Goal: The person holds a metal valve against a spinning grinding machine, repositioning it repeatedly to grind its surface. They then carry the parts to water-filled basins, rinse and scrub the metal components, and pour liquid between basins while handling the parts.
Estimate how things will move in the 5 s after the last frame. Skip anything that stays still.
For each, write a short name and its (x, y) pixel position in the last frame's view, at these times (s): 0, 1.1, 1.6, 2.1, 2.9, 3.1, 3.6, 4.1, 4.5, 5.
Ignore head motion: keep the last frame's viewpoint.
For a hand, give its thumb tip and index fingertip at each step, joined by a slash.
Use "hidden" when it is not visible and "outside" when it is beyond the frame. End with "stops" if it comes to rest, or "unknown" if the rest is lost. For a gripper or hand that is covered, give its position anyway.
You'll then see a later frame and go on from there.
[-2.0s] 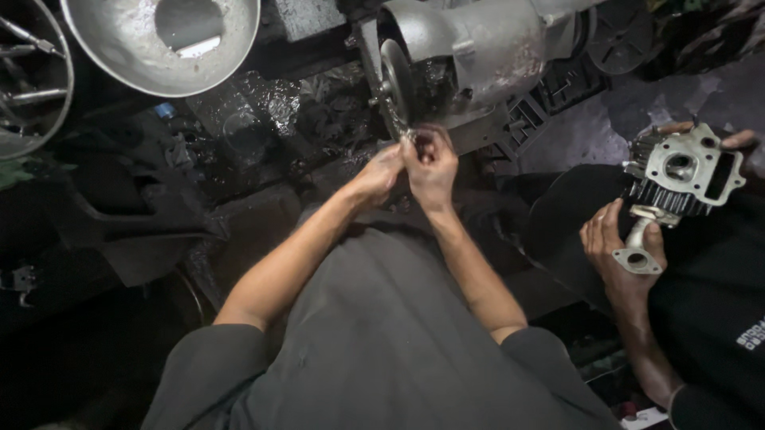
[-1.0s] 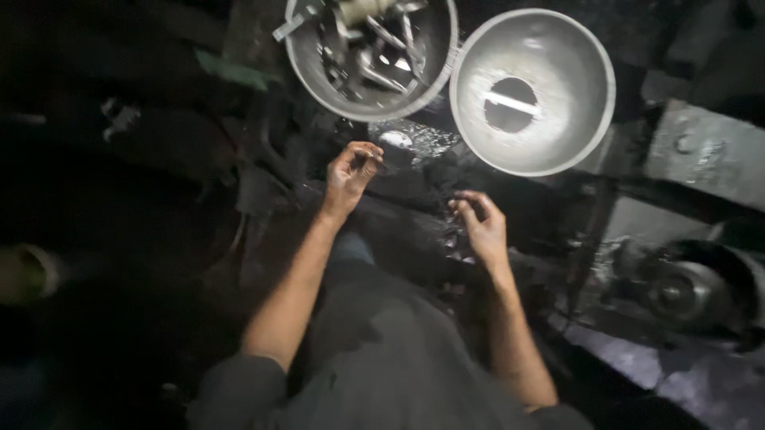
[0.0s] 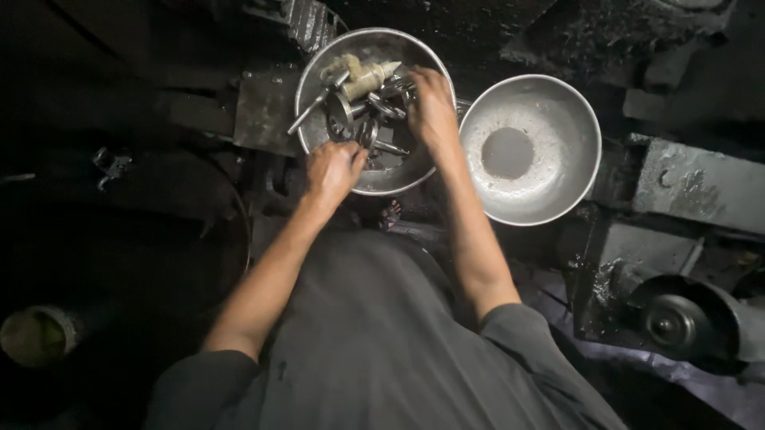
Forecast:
plastic squeeze bottle: (371, 79) (371, 79) (397, 66) (509, 137) (506, 136) (506, 136) (506, 136) (503, 139) (587, 21) (483, 42)
metal valve with disc and hollow stem: hidden hidden hidden hidden hidden hidden (337, 95) (345, 90) (385, 101) (396, 89)
left hand: (365, 152)/(356, 153) (322, 133)/(327, 130) (295, 158)/(301, 152) (386, 141)/(390, 121) (387, 117)/(389, 104) (379, 104)/(375, 95) (310, 76)/(339, 66) (319, 72)/(367, 77) (372, 67)/(392, 67) (370, 58)/(407, 67)
right hand: (414, 102)/(409, 71) (409, 78)/(406, 56) (405, 74)/(438, 76) (511, 135)/(523, 151) (420, 109)/(432, 96) (371, 122)/(390, 104) (360, 102)/(348, 123) (497, 162)/(510, 157) (602, 38)/(585, 12) (465, 54)/(457, 23)

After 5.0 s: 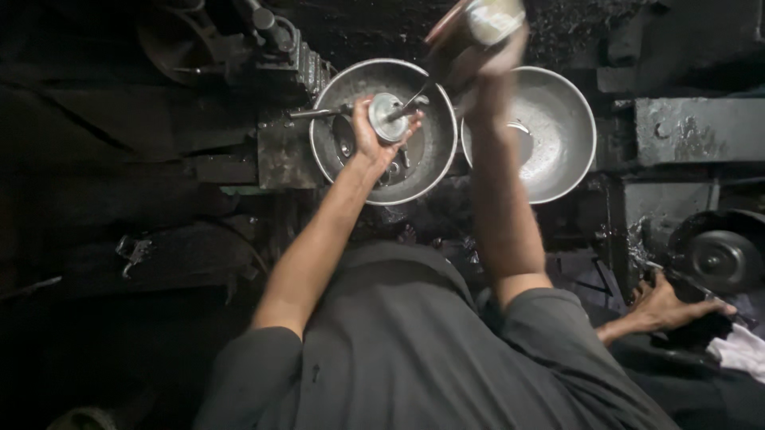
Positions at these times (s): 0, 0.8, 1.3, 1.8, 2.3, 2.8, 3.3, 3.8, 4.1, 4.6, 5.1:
plastic squeeze bottle: (476, 36) (435, 59) (434, 52) (435, 50) (431, 135) (417, 145) stops
metal valve with disc and hollow stem: (390, 116) (363, 126) (368, 126) (370, 127) (331, 96) (333, 103) (339, 105) (315, 107) (346, 120) (347, 115) (353, 118)
thin metal wire: hidden hidden hidden hidden hidden hidden hidden (409, 88) (464, 59) (498, 79) (489, 88)
left hand: (362, 94)/(395, 95) (328, 105)/(367, 100) (341, 104)/(376, 100) (338, 104)/(373, 96) (307, 74)/(342, 76) (297, 73)/(335, 77) (293, 82)/(339, 82) (286, 92)/(314, 88) (308, 97)/(335, 97) (318, 94)/(341, 93) (321, 97)/(347, 95)
right hand: (455, 59)/(441, 36) (480, 28)/(442, 31) (490, 20)/(447, 27) (491, 21)/(452, 28) (427, 91)/(430, 93) (375, 152)/(371, 143) (371, 181)/(369, 179) (450, 47)/(443, 53) (530, 21)/(518, 11) (408, 100)/(410, 95) (411, 110)/(405, 101)

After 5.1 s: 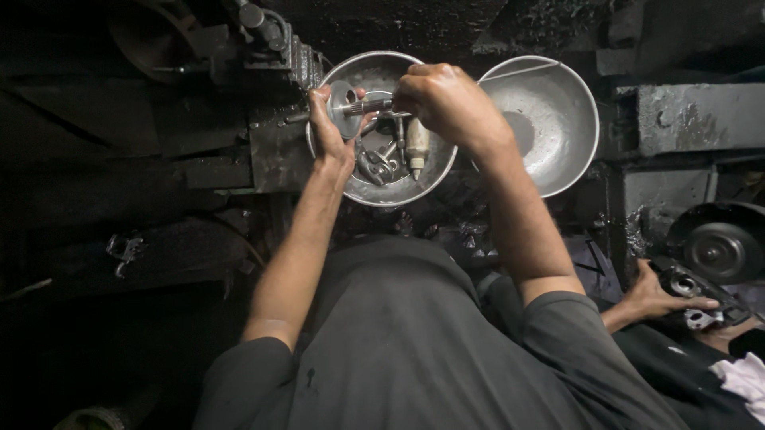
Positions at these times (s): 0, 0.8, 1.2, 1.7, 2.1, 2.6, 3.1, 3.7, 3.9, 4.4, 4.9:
metal valve with disc and hollow stem: (347, 110) (344, 113) (346, 110) (358, 113) (361, 104) (361, 99) (364, 98) (353, 94) stops
thin metal wire: (490, 79) (408, 71) (394, 76) (449, 47) (450, 38) (458, 26) (466, 28) (450, 29) (436, 30) (465, 16) (413, 42)
left hand: (313, 88)/(339, 85) (311, 90)/(341, 88) (312, 92)/(345, 89) (322, 93)/(346, 89) (327, 79)/(351, 77) (326, 73)/(344, 70) (331, 71)/(345, 66) (326, 65)/(345, 66) (321, 64)/(343, 67) (327, 63)/(355, 72) (321, 63)/(342, 60)
right hand: (408, 103)/(402, 93) (433, 51)/(436, 21) (419, 53)/(419, 43) (446, 42)/(439, 23) (456, 27)/(451, 13) (449, 21)/(443, 15) (455, 22)/(449, 23) (448, 20)/(442, 31) (443, 15)/(439, 11) (458, 11)/outside (444, 3)/outside

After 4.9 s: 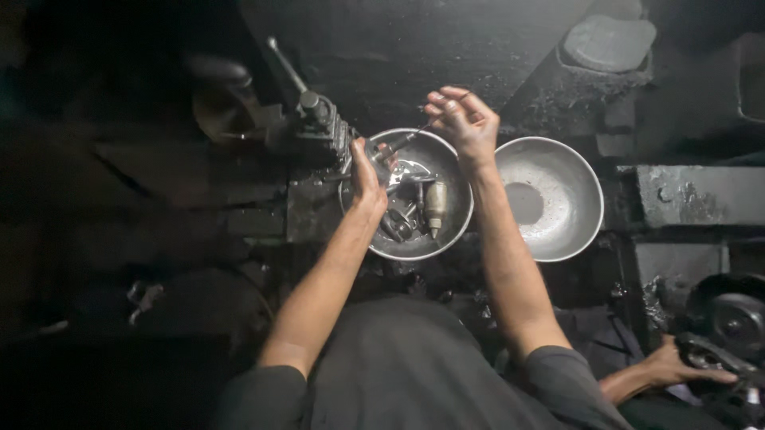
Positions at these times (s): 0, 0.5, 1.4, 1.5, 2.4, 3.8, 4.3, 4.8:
metal valve with disc and hollow stem: (378, 160) (375, 160) (377, 161) (375, 159) (373, 160) (370, 162) (360, 167) (357, 179)
thin metal wire: (433, 123) (437, 109) (448, 96) (430, 108) (468, 90) (448, 95) (451, 106) (484, 148)
left hand: (353, 137)/(370, 135) (343, 141)/(365, 142) (345, 140)/(364, 140) (344, 141)/(363, 141) (346, 141)/(366, 142) (338, 140)/(352, 140) (326, 144)/(353, 149) (325, 160)/(350, 157)
right hand: (460, 94)/(457, 83) (459, 80)/(462, 85) (446, 81)/(440, 72) (452, 78)/(447, 68) (465, 77)/(459, 80) (465, 81)/(456, 68) (447, 101)/(441, 104) (486, 142)/(484, 127)

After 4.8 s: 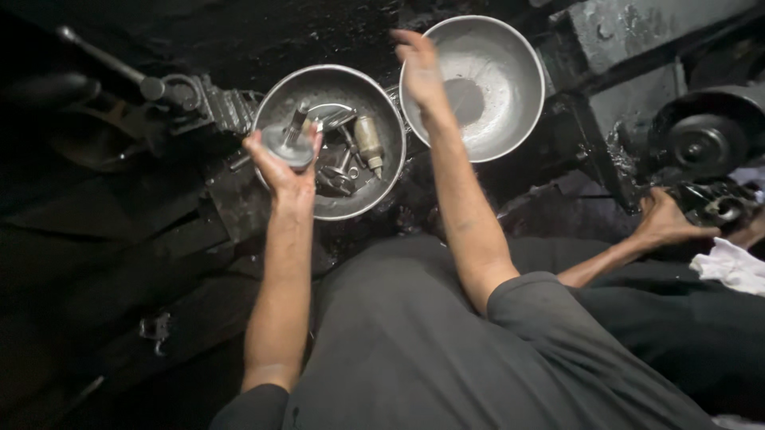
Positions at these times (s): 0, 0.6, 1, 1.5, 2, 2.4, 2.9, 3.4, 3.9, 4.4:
plastic squeeze bottle: (369, 143) (369, 143) (369, 143) (377, 132) (365, 52) (311, 123) (355, 79) (356, 92) (353, 87) (427, 62)
metal valve with disc and hollow stem: (289, 142) (299, 99) (314, 113) (307, 119) (329, 118) (311, 130) (318, 139) (319, 141) (329, 149) (335, 164)
thin metal wire: (393, 58) (465, 104) stops
left hand: (243, 137)/(271, 121) (237, 124)/(288, 75) (291, 105)/(296, 88) (271, 106)/(294, 105) (286, 106)/(312, 105) (287, 111)/(309, 98) (289, 122)/(314, 112) (290, 122)/(320, 112) (309, 114)/(335, 119) (338, 110)/(328, 93)
right hand: (402, 46)/(395, 28) outside/(319, 25) (322, 17)/(307, 38) (357, 137)/(383, 90) outside (319, 80)/(305, 74) (383, 33)/(356, 30) (380, 35)/(356, 49) (382, 36)/(344, 63) (476, 19)/(439, 24)

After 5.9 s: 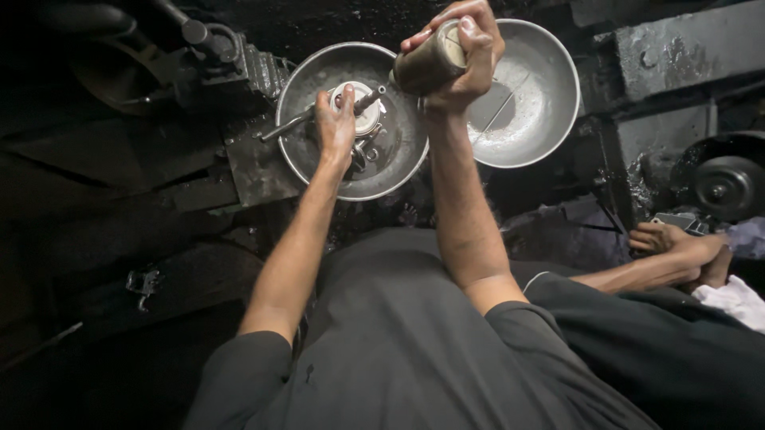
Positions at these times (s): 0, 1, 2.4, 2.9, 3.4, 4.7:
plastic squeeze bottle: (430, 60) (398, 37) (446, 26) (498, 77) (490, 93) (490, 93)
metal valve with disc and hollow stem: hidden hidden (339, 111) (309, 114) (276, 129) (304, 149)
left hand: (351, 81)/(342, 87) (356, 84)/(336, 89) (317, 80)/(324, 89) (321, 115)/(307, 95) (263, 129)/(289, 103) (276, 164)/(319, 145)
right hand: (473, 28)/(446, 23) (432, 5)/(402, 13) outside (544, 16)/(549, 15) (376, 164)/(386, 157) (367, 165)/(354, 141)

